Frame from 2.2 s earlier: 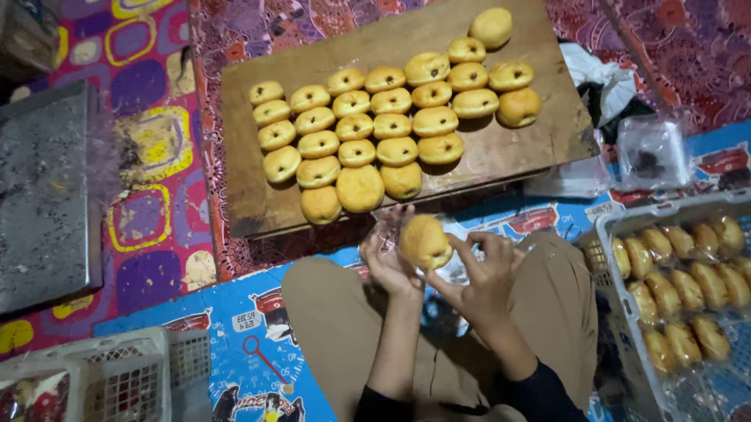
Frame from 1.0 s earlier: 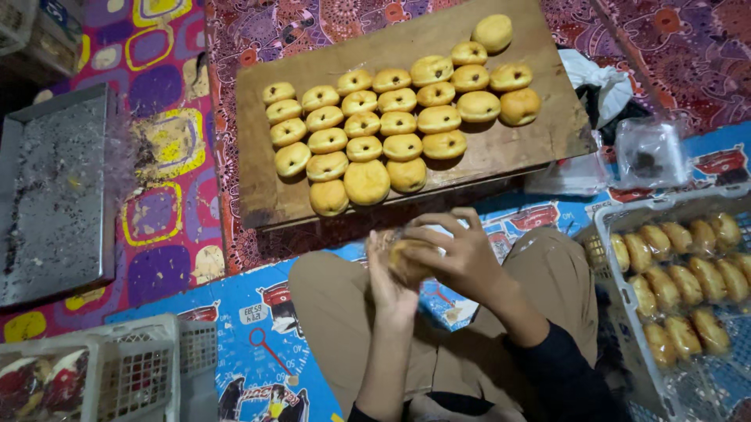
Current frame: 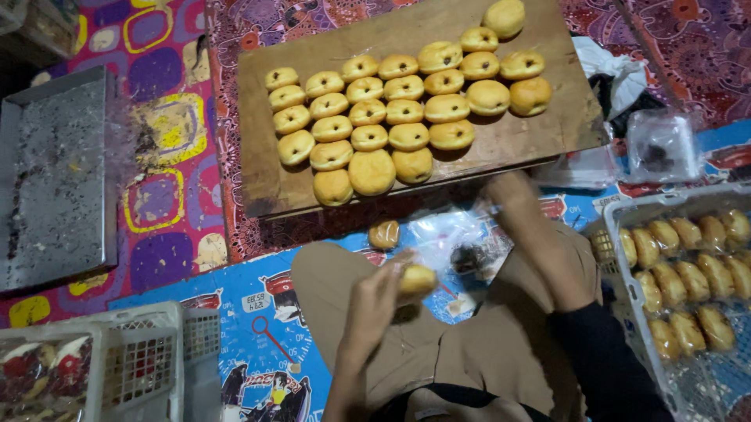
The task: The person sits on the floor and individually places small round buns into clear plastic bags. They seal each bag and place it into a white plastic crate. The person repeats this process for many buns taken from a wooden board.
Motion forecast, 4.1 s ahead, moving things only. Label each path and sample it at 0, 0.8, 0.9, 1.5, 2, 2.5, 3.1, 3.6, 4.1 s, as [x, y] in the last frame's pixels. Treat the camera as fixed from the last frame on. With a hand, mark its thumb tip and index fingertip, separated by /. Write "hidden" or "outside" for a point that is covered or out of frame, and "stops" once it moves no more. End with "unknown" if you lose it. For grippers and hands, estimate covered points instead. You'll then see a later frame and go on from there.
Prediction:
small round bun: [414, 281] [375, 304] [377, 308] [356, 285] [382, 231] stops
small round bun: [451, 135] [451, 135] [451, 135] [451, 135] [451, 135] [451, 135] [451, 135] [464, 148] [397, 226]
clear plastic bag with red logo: [414, 279] [373, 300] [375, 304] [360, 284] [381, 230] [378, 230] [386, 232] stops
clear plastic bag with red logo: hidden hidden hidden hidden hidden [432, 229] [443, 213] [362, 215] [379, 218]
left hand: [397, 273]/[407, 260] [351, 271]/[361, 278] [348, 269]/[356, 275] [337, 289]/[333, 296] [380, 224]/[372, 221] [416, 229]/[396, 207] [423, 217]/[425, 176] [333, 207]/[343, 198] [364, 234]/[345, 174]
right hand: [491, 200]/[487, 193] [396, 274]/[382, 266] [394, 259]/[388, 260] [394, 282]/[394, 286] [439, 232]/[438, 227] [446, 233]/[451, 233] [444, 245]/[445, 210] [451, 155]/[497, 124] [391, 254]/[438, 192]

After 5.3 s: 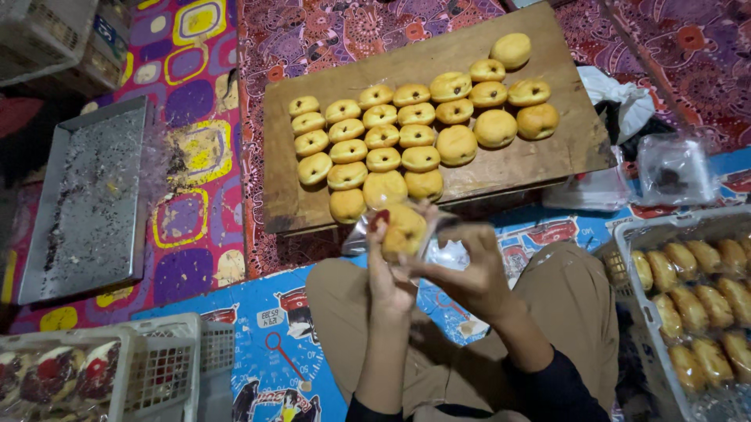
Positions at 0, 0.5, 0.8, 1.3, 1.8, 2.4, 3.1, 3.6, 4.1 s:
small round bun: [394, 241] [394, 241] [394, 241] [394, 241] [394, 241] [394, 241] [399, 245] [402, 248] [733, 339]
small round bun: [401, 230] [466, 328] [464, 338] [379, 263] [398, 287] [371, 282] [394, 244] [388, 263] [693, 352]
bun wrapped in clear plastic: [397, 233] [397, 233] [397, 233] [397, 233] [397, 233] [397, 233] [402, 233] [406, 240] outside
clear plastic bag with red logo: [384, 230] [464, 319] [463, 331] [376, 262] [397, 283] [373, 277] [391, 246] [389, 263] [698, 351]
left hand: [385, 227]/[410, 206] [453, 288]/[464, 292] [450, 301]/[454, 302] [355, 262]/[365, 247] [375, 258]/[379, 255] [335, 253]/[340, 256] [384, 237]/[372, 243] [391, 233]/[395, 242] [543, 296]/[546, 261]
right hand: [421, 271]/[418, 250] [450, 279]/[454, 259] [464, 306]/[444, 281] [490, 228]/[500, 194] [399, 270]/[392, 245] [393, 240]/[392, 244] [402, 240]/[419, 233] [396, 251]/[394, 252] [700, 353]/[745, 325]

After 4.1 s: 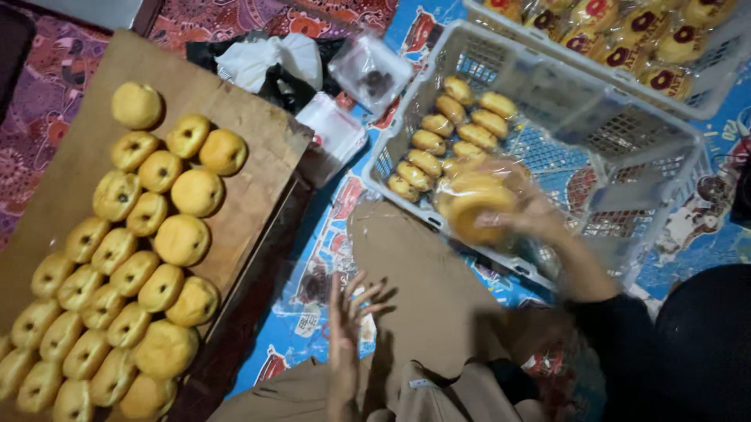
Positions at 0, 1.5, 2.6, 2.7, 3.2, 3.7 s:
small round bun: [479, 202] [527, 125] stops
small round bun: [479, 218] [536, 127] [539, 109] [536, 113] [539, 111] [533, 103]
bun wrapped in clear plastic: [483, 184] [517, 143] stops
clear plastic bag with red logo: [479, 218] [536, 127] [539, 109] [536, 113] [539, 111] [533, 103]
left hand: [344, 337]/[335, 277] [277, 350]/[297, 330] [282, 346]/[299, 328] stops
right hand: [479, 222]/[480, 173] [540, 119]/[542, 102] [542, 91]/[542, 83] [539, 97]/[544, 87] [551, 112]/[554, 107] [527, 199]/[512, 206]

